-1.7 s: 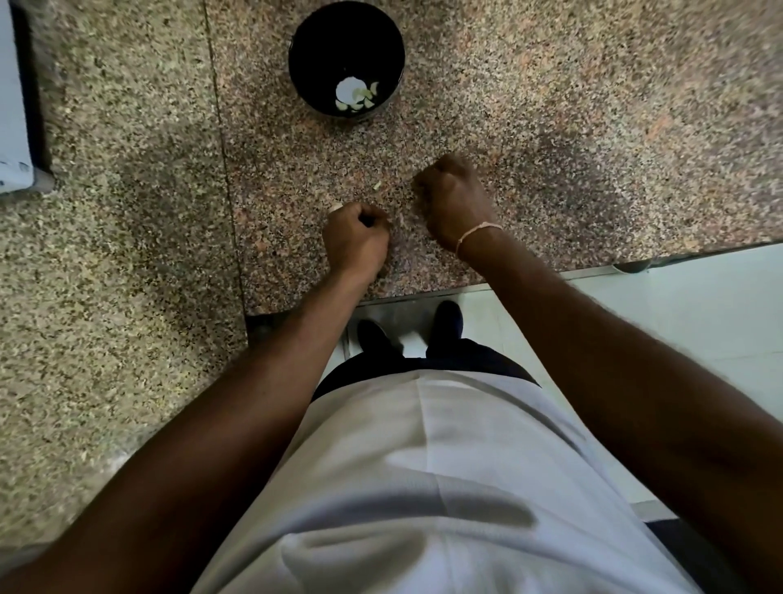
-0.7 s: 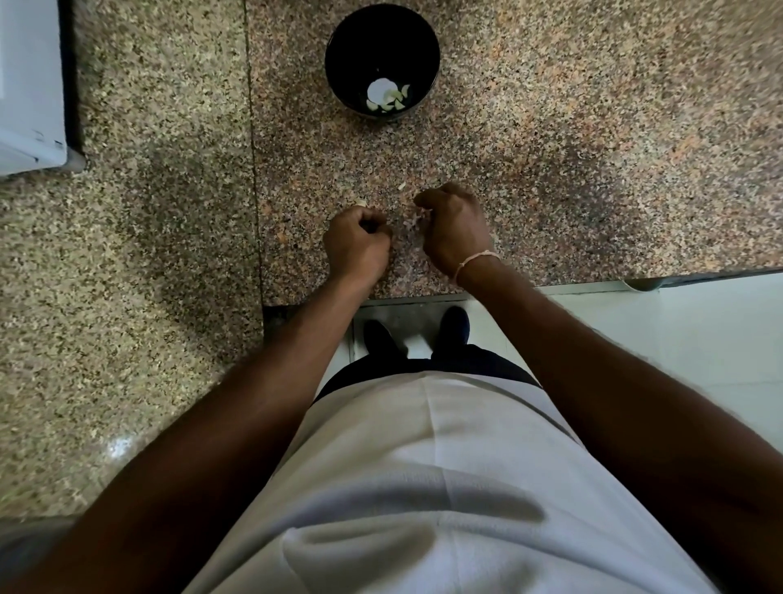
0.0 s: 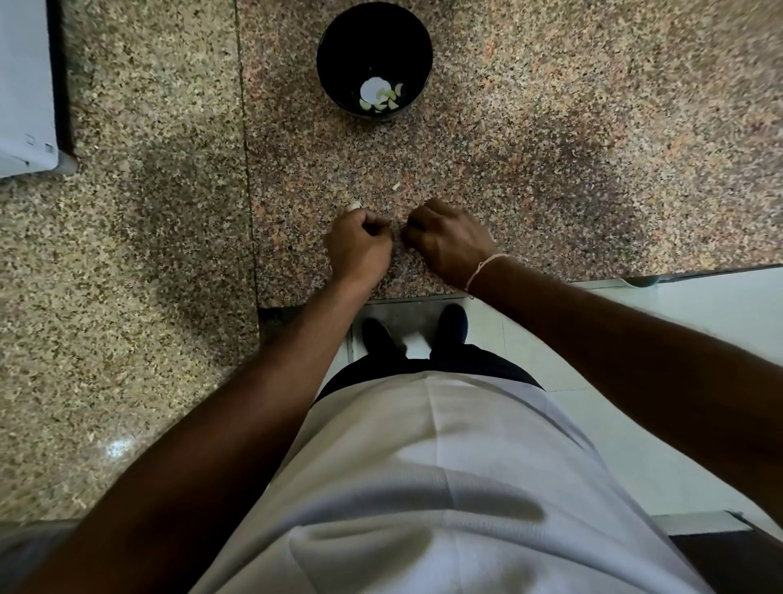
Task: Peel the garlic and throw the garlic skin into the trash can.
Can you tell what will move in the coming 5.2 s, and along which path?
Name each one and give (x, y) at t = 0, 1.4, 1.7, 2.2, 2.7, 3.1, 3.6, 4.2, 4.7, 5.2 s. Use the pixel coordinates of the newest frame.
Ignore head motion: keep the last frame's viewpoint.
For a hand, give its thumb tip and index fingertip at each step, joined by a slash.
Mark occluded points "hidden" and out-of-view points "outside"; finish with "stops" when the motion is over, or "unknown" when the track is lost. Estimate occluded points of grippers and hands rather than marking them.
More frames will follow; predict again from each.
garlic skin scraps: (403, 228) (420, 240) (393, 328) outside outside (387, 577) (386, 579) (384, 588) hidden hidden
left hand: (385, 234)/(390, 227) (396, 250)/(396, 249) (378, 362)/(377, 362) outside outside (400, 584)/(396, 583) (393, 575)/(391, 576) (391, 583)/(390, 580) (395, 574)/(389, 576) (390, 575)/(387, 579)
right hand: (417, 233)/(422, 238) (428, 250)/(423, 239) (400, 338)/(388, 332) outside outside (388, 565)/(384, 578) (381, 577)/(381, 580) (380, 580)/(378, 589) stops

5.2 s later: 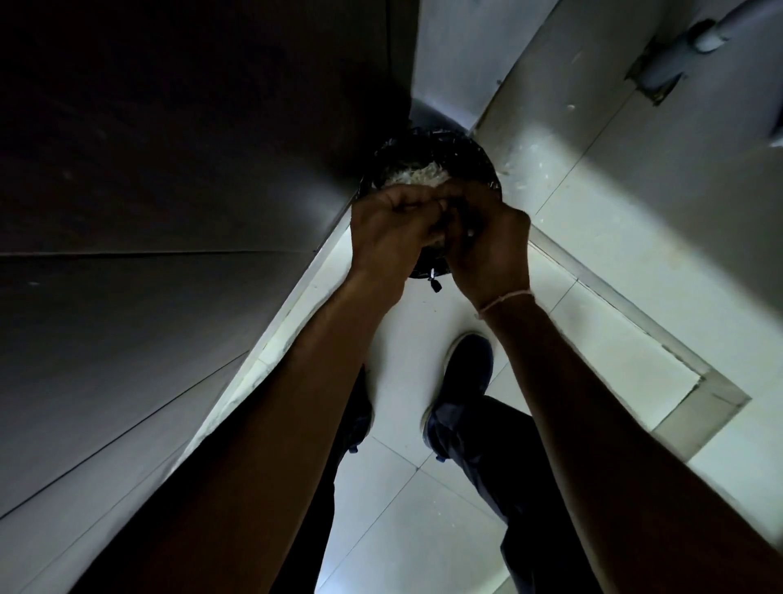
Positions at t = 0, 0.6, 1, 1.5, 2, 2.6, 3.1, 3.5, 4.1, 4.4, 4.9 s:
left hand: (437, 214)/(441, 206) (422, 167)/(428, 192) (406, 247)/(432, 245) unknown
right hand: (462, 203)/(440, 188) (438, 203)/(429, 186) (538, 233)/(511, 243) unknown

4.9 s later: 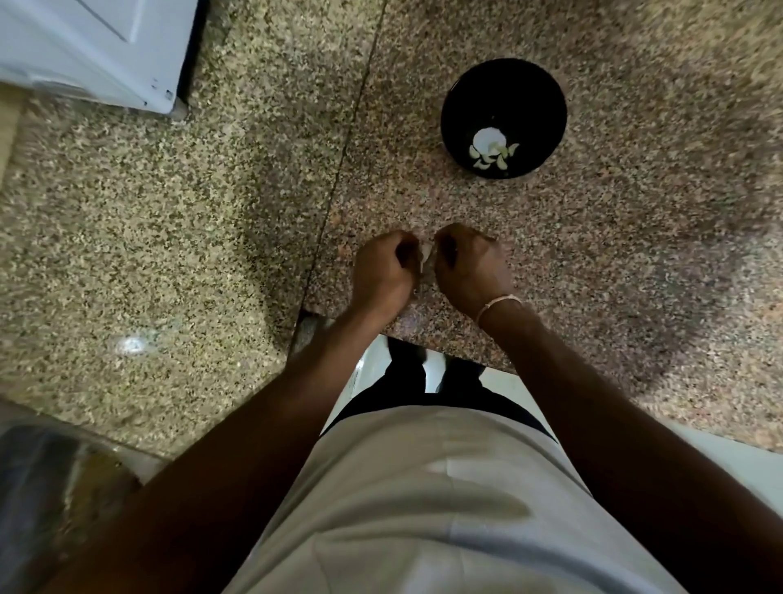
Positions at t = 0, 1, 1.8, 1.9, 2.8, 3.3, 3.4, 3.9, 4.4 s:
garlic clove with papery skin: (427, 254) (598, 29) (664, 37) (656, 47) (656, 75) (637, 100) (635, 100) (644, 78) (631, 107)
left hand: (417, 254)/(420, 247) (584, 28)/(600, 21) (652, 56)/(642, 28) (645, 63)/(643, 37) (646, 91)/(652, 76) (634, 108)/(642, 111) (628, 108)/(637, 117) (635, 95)/(641, 109) (617, 125)/(628, 136)
right hand: (440, 251)/(438, 243) (622, 48)/(635, 29) (685, 73)/(699, 46) (680, 84)/(698, 58) (685, 97)/(701, 84) (665, 114)/(672, 123) (663, 116)/(672, 120) (672, 110)/(677, 109) (654, 136)/(654, 137)

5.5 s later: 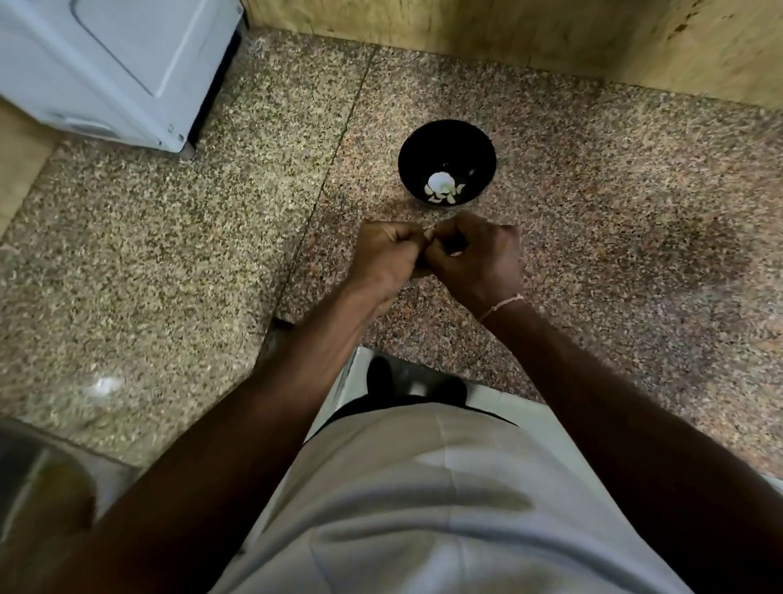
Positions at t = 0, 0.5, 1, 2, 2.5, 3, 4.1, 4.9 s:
garlic clove with papery skin: (428, 233) (406, 255) (399, 265) (401, 266) (417, 275) (424, 280) (420, 281) hidden
left hand: (427, 239)/(432, 247) (405, 267)/(410, 270) (392, 266)/(397, 266) (394, 268)/(396, 263) (413, 280)/(414, 279) (417, 285)/(413, 286) stops
right hand: (432, 235)/(438, 238) (412, 261)/(417, 263) (405, 264)/(410, 260) (406, 268)/(406, 262) (436, 278)/(437, 270) (438, 284)/(434, 272) (439, 277)/(427, 278) (434, 282)/(430, 284)

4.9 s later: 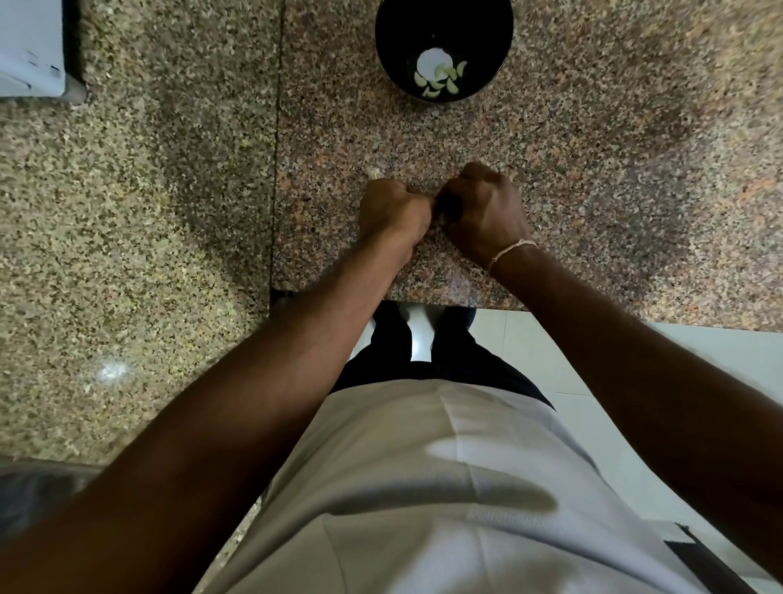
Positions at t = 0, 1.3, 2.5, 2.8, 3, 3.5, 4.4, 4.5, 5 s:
garlic clove with papery skin: hidden (435, 208) (444, 201) (447, 198) (451, 198) (449, 192) (458, 194) (451, 193) (457, 187)
left hand: (426, 212)/(424, 211) (429, 213)/(430, 216) (439, 209)/(438, 205) (446, 207)/(443, 203) (446, 207)/(441, 204) (447, 200)/(442, 203) (442, 203)/(441, 206) (442, 199)/(438, 201) (448, 190)/(447, 189)
right hand: (454, 203)/(447, 206) (444, 210)/(437, 197) (456, 202)/(449, 198) (459, 199)/(455, 197) (459, 197)/(455, 197) (459, 191)/(460, 186) (471, 190)/(468, 185) (471, 191)/(466, 185) (463, 190)/(462, 180)

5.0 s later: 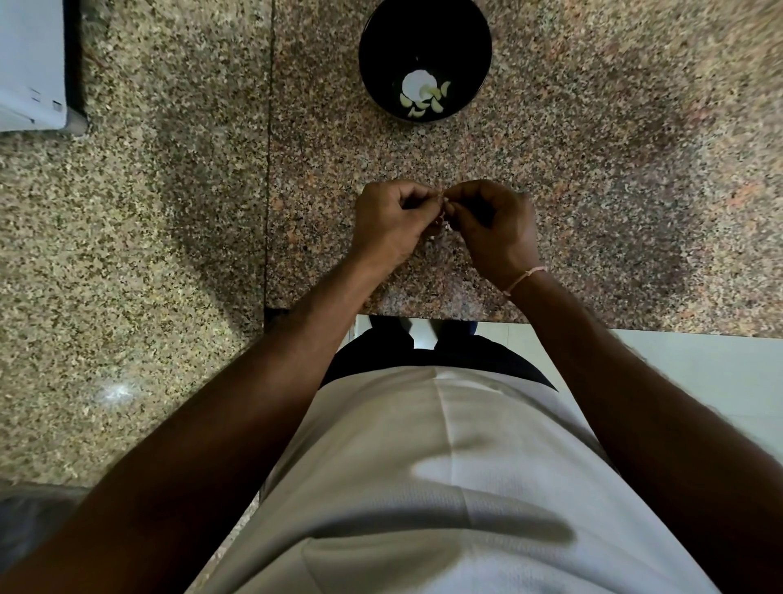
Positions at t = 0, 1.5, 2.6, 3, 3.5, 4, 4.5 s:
garlic clove with papery skin: (445, 202) (454, 188) (449, 189) (449, 186) (447, 192) (447, 195) (445, 199)

